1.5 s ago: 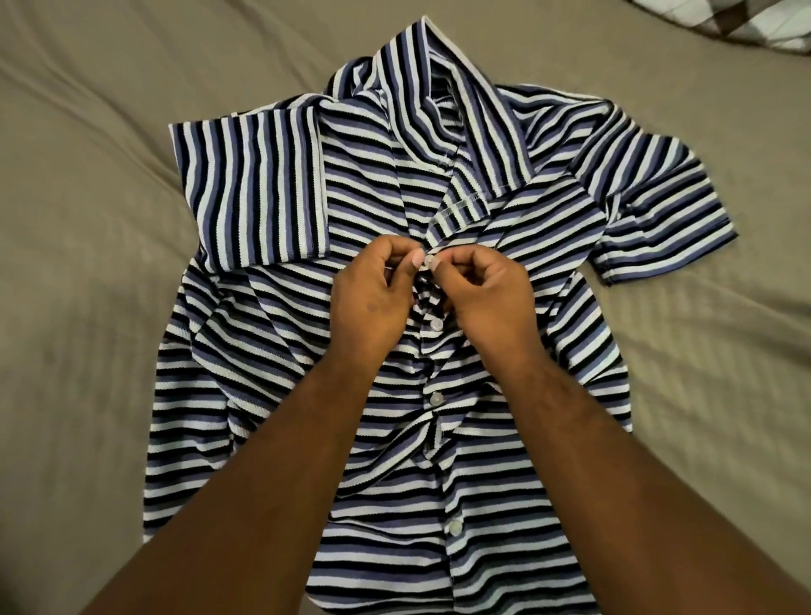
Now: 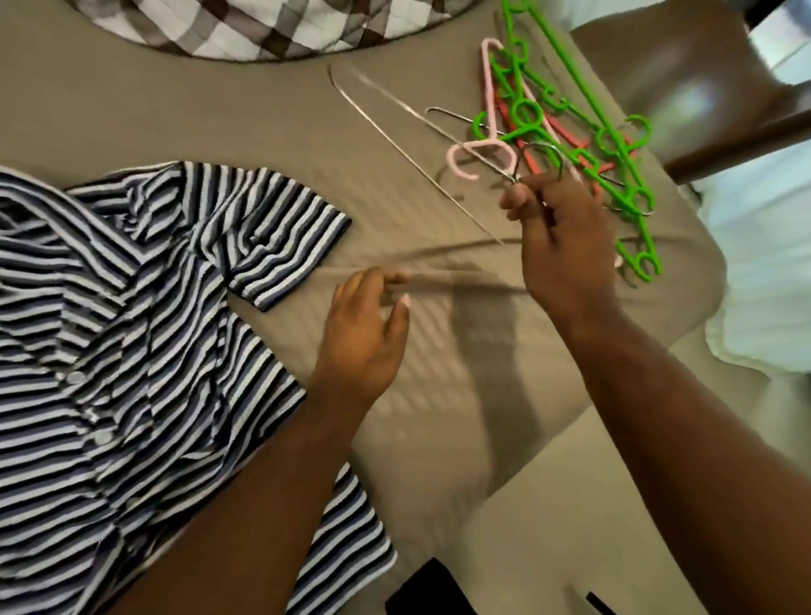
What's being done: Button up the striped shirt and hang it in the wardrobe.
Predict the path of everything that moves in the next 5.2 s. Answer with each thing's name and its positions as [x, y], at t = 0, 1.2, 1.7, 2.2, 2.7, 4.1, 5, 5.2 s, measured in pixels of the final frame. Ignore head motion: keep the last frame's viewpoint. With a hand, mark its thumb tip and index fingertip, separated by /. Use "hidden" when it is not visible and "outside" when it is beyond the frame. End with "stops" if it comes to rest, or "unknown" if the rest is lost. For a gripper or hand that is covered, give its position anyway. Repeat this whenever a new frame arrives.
navy and white striped shirt: [120, 418] [117, 443] [95, 448] outside outside hidden hidden hidden
metal wire hanger: [475, 184] [112, 187] outside outside hidden hidden hidden hidden
left hand: [405, 295]/[404, 278] [34, 262]/[1, 240] outside outside outside unknown
right hand: [525, 186]/[509, 201] [166, 194]/[145, 207] outside outside outside unknown

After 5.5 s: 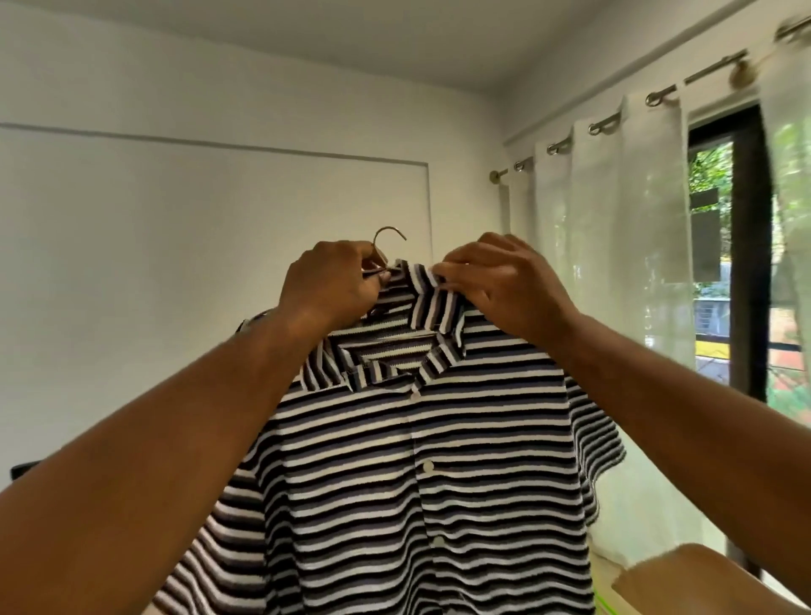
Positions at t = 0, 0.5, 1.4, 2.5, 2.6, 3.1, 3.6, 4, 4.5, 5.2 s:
navy and white striped shirt: [424, 482] [385, 511] [467, 544] outside outside outside outside hidden hidden hidden
metal wire hanger: [384, 279] [378, 325] [475, 353] outside outside outside hidden hidden hidden hidden
left hand: [389, 272]/[385, 259] [392, 322]/[382, 304] [449, 344]/[435, 308] outside outside outside unknown
right hand: [448, 279]/[439, 268] [362, 271]/[365, 278] [466, 307]/[471, 305] outside outside outside unknown

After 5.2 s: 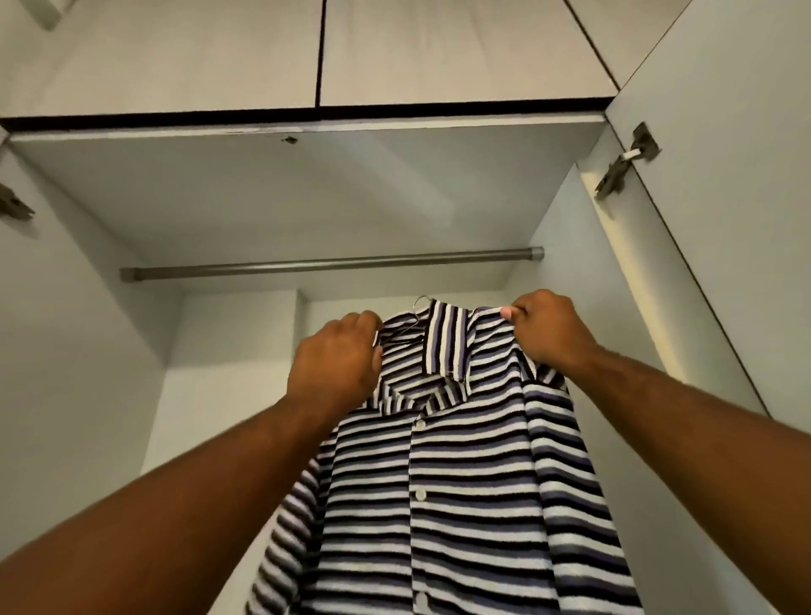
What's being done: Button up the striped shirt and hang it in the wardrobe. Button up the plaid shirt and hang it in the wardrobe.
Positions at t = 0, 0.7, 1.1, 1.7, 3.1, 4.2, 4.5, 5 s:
navy and white striped shirt: [437, 488] [507, 399] [523, 386] [555, 392] [583, 462] hidden hidden hidden
metal wire hanger: [419, 314] [470, 275] [489, 260] hidden hidden hidden hidden hidden
left hand: [381, 343]/[378, 320] [440, 345]/[440, 327] [448, 348]/[449, 332] [454, 352]/[456, 337] outside unknown
right hand: [508, 304]/[514, 329] [523, 274]/[525, 273] [535, 257]/[539, 254] [543, 241]/[558, 247] outside unknown

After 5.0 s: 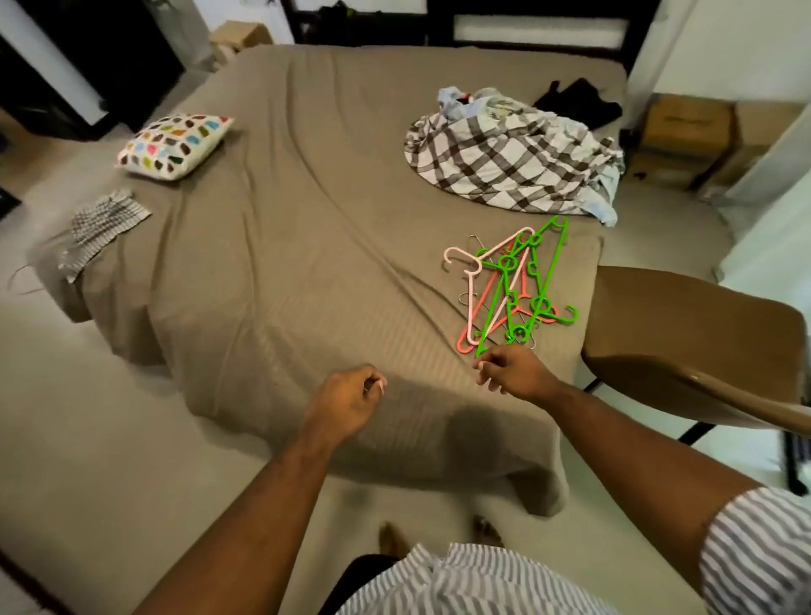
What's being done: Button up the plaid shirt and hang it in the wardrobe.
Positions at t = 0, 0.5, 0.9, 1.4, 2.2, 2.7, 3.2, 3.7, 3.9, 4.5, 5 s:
brown and white plaid shirt: [513, 158] [513, 158] [513, 158] [513, 158] [497, 160] [487, 78] outside [338, 30] [314, 55] [308, 55] [289, 146]
left hand: [381, 385]/[381, 388] [380, 250]/[379, 256] [369, 171]/[372, 177] [394, 176]/[398, 179] [408, 201]/[413, 203] [402, 124]/[406, 125] outside outside outside outside outside
right hand: [487, 365]/[481, 372] [469, 301]/[462, 308] [434, 259]/[429, 260] [479, 210]/[484, 202] [506, 189]/[505, 186] outside outside outside outside outside outside

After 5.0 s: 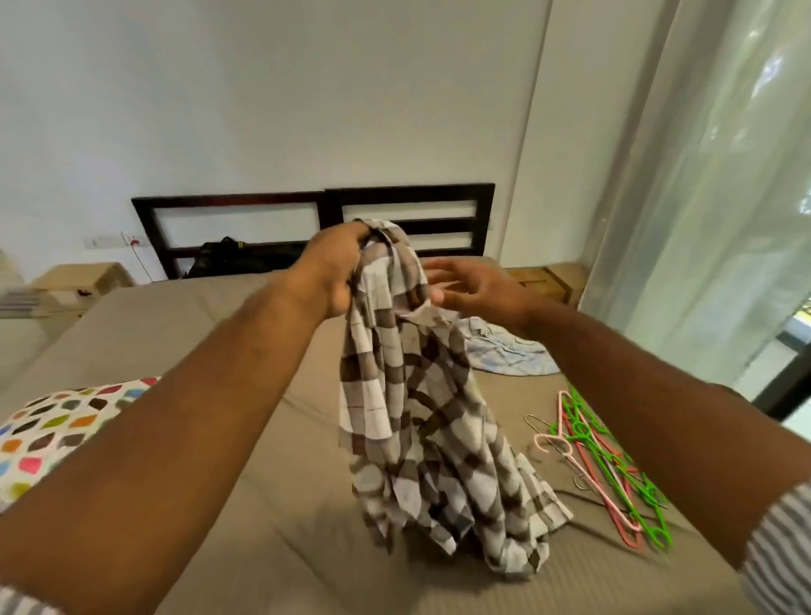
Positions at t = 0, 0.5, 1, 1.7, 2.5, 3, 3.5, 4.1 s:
brown and white plaid shirt: [424, 406] [409, 391] [387, 371] [394, 421] [395, 444] [374, 293] [417, 496] [425, 511]
left hand: [376, 230]/[397, 243] [336, 232]/[331, 242] [252, 231]/[257, 240] [372, 283]/[378, 299] [293, 363]/[283, 355] [289, 231]/[300, 239] [365, 608]/[366, 610] [360, 553]/[327, 563]
right hand: [427, 300]/[423, 275] [485, 359]/[499, 351] [526, 298]/[519, 305] [475, 397]/[484, 398] [467, 329]/[462, 337] [475, 250]/[467, 251] [495, 543]/[495, 543] [440, 531]/[431, 529]

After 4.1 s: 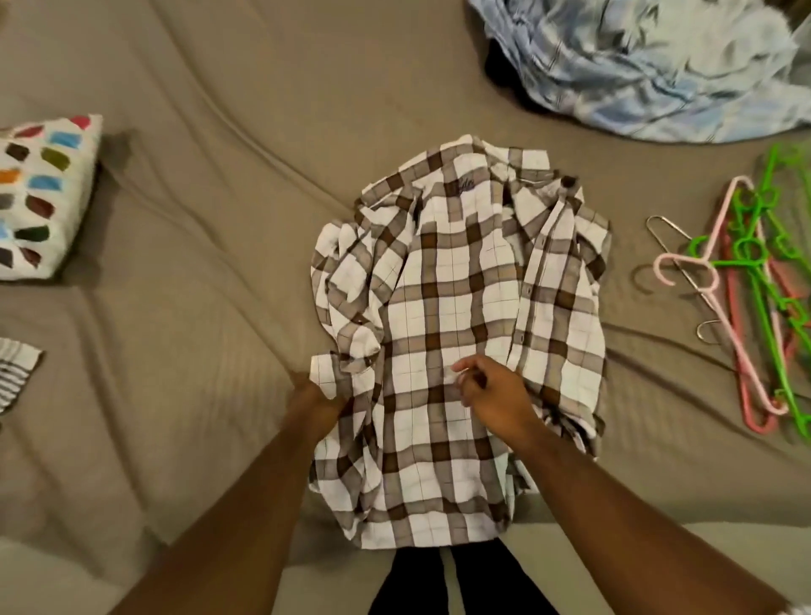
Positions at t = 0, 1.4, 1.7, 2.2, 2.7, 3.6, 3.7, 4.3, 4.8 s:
brown and white plaid shirt: [450, 342] [395, 323] [396, 318] [416, 331] [433, 325] [427, 330] [426, 330] [426, 328] [430, 334]
left hand: [356, 380]/[320, 378] [177, 239]/[156, 237] [387, 391]/[360, 362] [436, 489]/[413, 486] [554, 347]/[546, 352] [458, 359]/[462, 365] [456, 374]/[452, 384] [474, 410]/[475, 410] [482, 408]/[475, 406]
right hand: [463, 380]/[450, 378] [389, 338]/[390, 354] [407, 341]/[400, 342] [544, 354]/[532, 347] [555, 372]/[562, 359] [575, 342]/[587, 328] [602, 345]/[611, 339] [541, 391]/[558, 374] [547, 414]/[542, 425]

